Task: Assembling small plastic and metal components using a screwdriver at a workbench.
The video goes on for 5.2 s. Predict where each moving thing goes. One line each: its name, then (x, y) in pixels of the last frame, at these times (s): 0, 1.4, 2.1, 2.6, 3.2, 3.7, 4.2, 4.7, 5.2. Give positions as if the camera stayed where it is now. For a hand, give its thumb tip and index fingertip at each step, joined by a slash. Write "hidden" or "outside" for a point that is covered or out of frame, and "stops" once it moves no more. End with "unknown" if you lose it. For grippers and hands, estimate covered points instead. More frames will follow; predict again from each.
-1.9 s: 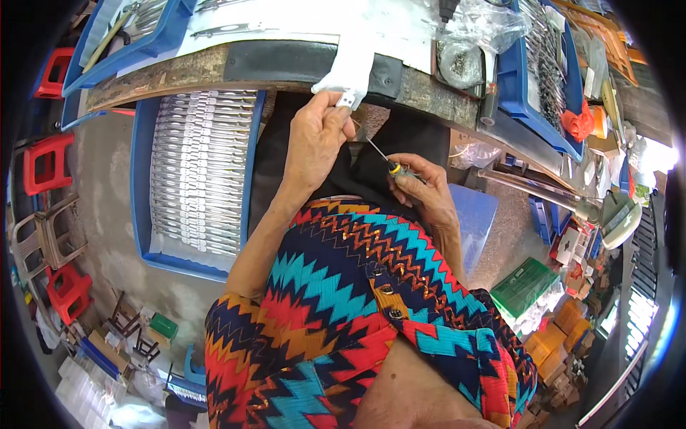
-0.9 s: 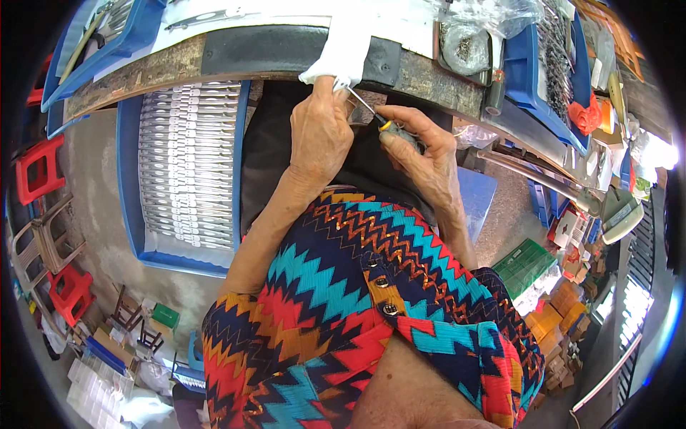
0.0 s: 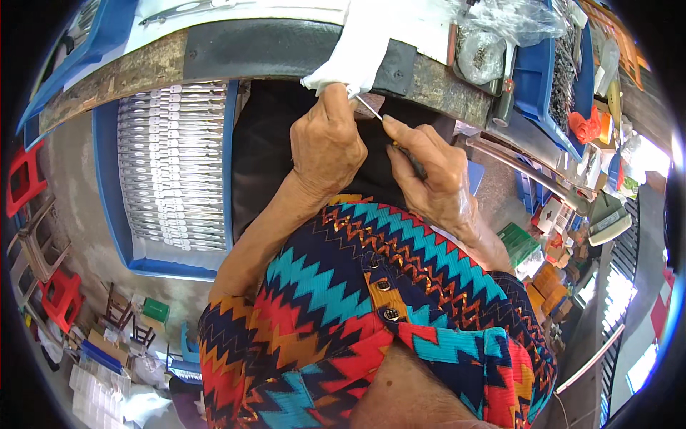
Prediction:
screwdriver with grey and yellow handle: (388, 129) (391, 138) (386, 133) (382, 130) (375, 110) (394, 131) (394, 128) (388, 129) (388, 132)
slim silver metal piece with hinged end: (349, 92) (348, 96) (343, 82) (345, 80) (351, 80) (325, 80) (346, 69) (348, 77) (349, 77)
left hand: (353, 104)/(345, 98) (346, 107)/(343, 101) (345, 88)/(338, 81) (345, 87)/(338, 80) (354, 95)/(340, 92) (353, 92)/(343, 94) (338, 90)/(335, 85) (345, 85)/(338, 88) (344, 82)/(338, 88)
right hand: (398, 151)/(391, 123) (395, 143)/(384, 128) (387, 140)/(375, 120) (378, 140)/(373, 114) (396, 148)/(383, 117) (389, 140)/(382, 114) (392, 146)/(383, 115) (384, 139)/(384, 119) (395, 130)/(385, 112)

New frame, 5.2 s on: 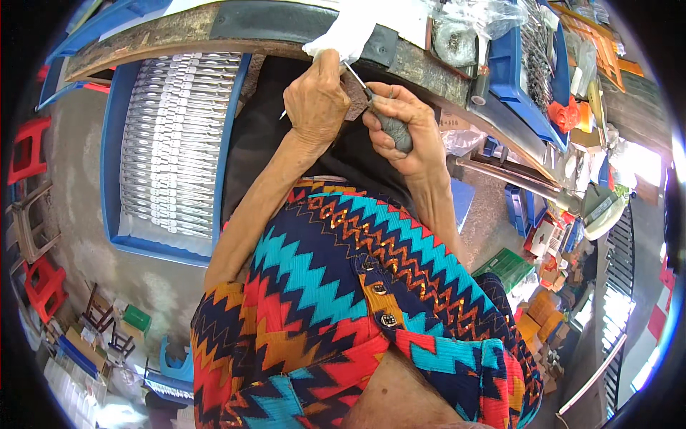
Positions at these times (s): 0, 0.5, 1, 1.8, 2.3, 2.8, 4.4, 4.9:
screwdriver with grey and yellow handle: (374, 103) (376, 117) (356, 142) (344, 130) (342, 132) (341, 132) hidden hidden
slim silver metal piece with hinged end: (342, 62) (335, 61) (318, 72) (124, 206) (143, 199) (140, 217) hidden hidden
left hand: (337, 67)/(332, 71) (340, 69)/(332, 63) (323, 84)/(313, 70) (116, 228)/(120, 225) (152, 212)/(148, 208) (146, 223)/(145, 223) stops
right hand: (380, 99)/(371, 87) (384, 118)/(373, 108) (353, 133)/(347, 126) (343, 123)/(338, 119) stops

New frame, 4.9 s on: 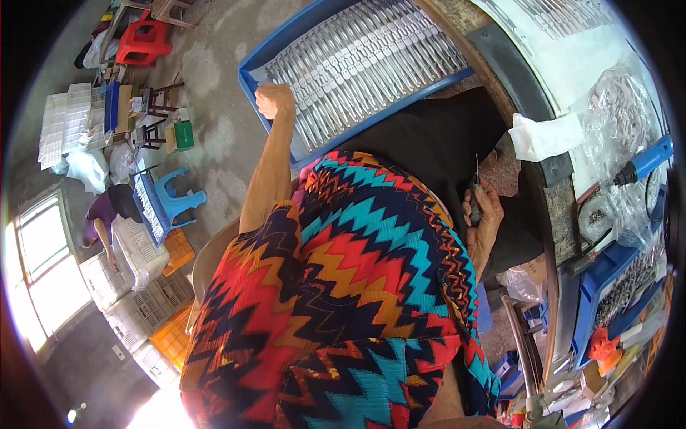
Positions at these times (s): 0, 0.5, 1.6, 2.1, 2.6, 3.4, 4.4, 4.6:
left hand: (277, 90)/(278, 89) (283, 93)/(273, 89) (273, 104)/(272, 96) (279, 105)/(279, 99) stops

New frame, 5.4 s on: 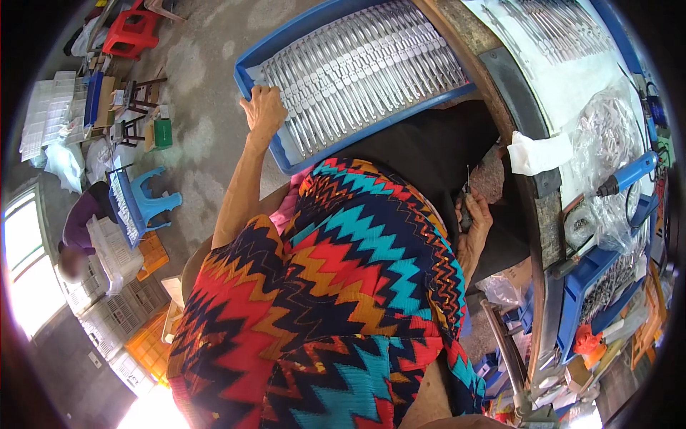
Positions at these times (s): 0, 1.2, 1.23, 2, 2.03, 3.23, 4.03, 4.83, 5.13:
screwdriver with grey and yellow handle: (466, 196) (465, 197) (465, 197) (466, 196) (466, 197) (464, 192) (452, 178) (434, 169) (428, 168)
left hand: (275, 104)/(275, 97) (274, 105)/(275, 94) (274, 105)/(275, 95) (429, 184)/(437, 180) (430, 182)/(439, 178) (444, 179)/(452, 179) (480, 232)/(484, 224) (474, 236)/(467, 224) (467, 231)/(456, 219)
right hand: (470, 197)/(470, 189) (470, 197)/(469, 189) (470, 197)/(469, 189) (470, 196)/(471, 189) (470, 197)/(471, 190) (464, 198)/(463, 191) (462, 198)/(468, 188) (436, 203)/(437, 193) (423, 204)/(424, 189)

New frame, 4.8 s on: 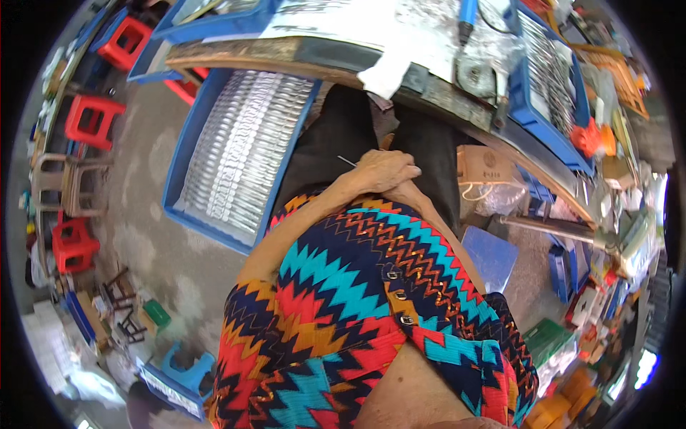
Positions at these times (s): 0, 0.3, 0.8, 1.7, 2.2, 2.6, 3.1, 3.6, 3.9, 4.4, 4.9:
screwdriver with grey and yellow handle: (353, 164) (348, 167) (354, 171) (375, 169) (375, 168) (376, 165) (387, 165) (405, 166) (426, 149) (419, 122) (420, 118)
slim silver metal piece with hinged end: hidden hidden hidden hidden hidden hidden (364, 2) (382, 92) stops
left hand: (418, 172)/(409, 172) (409, 175)/(397, 177) (416, 198)/(414, 189) (331, 33)/(337, 29) (328, 17)/(335, 11) (328, 17)/(334, 8) (353, 16)/outside (385, 93)/(386, 94) (386, 96)/(389, 100) stops
right hand: (378, 185)/(372, 177) (370, 194)/(361, 184) (373, 193)/(368, 180) (371, 175)/(370, 164) (371, 172)/(370, 163) (373, 172)/(372, 164) (384, 172)/(383, 164) (402, 174)/(400, 166) (420, 158)/(420, 144) (417, 129)/(415, 117) (417, 125)/(416, 112)

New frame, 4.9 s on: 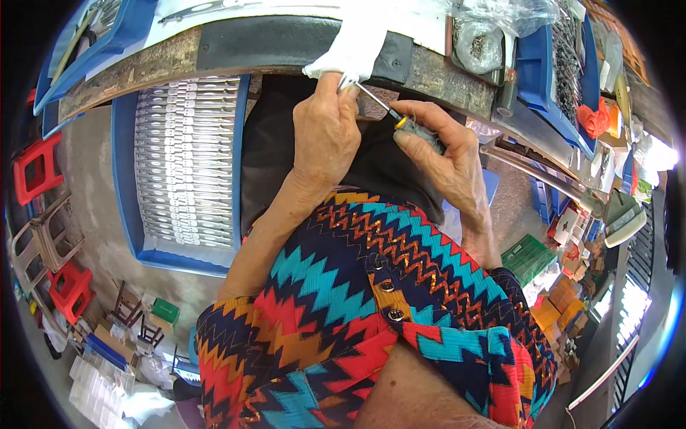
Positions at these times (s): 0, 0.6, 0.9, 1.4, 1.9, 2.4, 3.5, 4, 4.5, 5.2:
screwdriver with grey and yellow handle: (404, 123) (401, 116) (385, 112) (397, 123) (397, 128) (390, 125) (369, 104) (390, 132) (388, 124) (388, 125)
slim silver metal piece with hinged end: (347, 83) (352, 85) (354, 86) (349, 81) (348, 86) (344, 81) (343, 79) (321, 82) (344, 77) (347, 80)
left hand: (352, 86)/(353, 90) (357, 96)/(350, 90) (356, 94)/(350, 83) (354, 83)/(347, 80) (352, 91)/(346, 83) (344, 84)/(342, 79) (346, 85)/(342, 76) (347, 96)/(343, 87) (347, 89)/(338, 82) (345, 92)/(342, 88)
right hand: (401, 138)/(397, 110) (405, 139)/(392, 106) (403, 149)/(390, 118) (391, 134)/(389, 106) (388, 138)/(382, 115) (397, 126)/(379, 108) (385, 136)/(374, 107) (382, 140)/(375, 105) (393, 134)/(375, 104) (381, 133)/(378, 114)

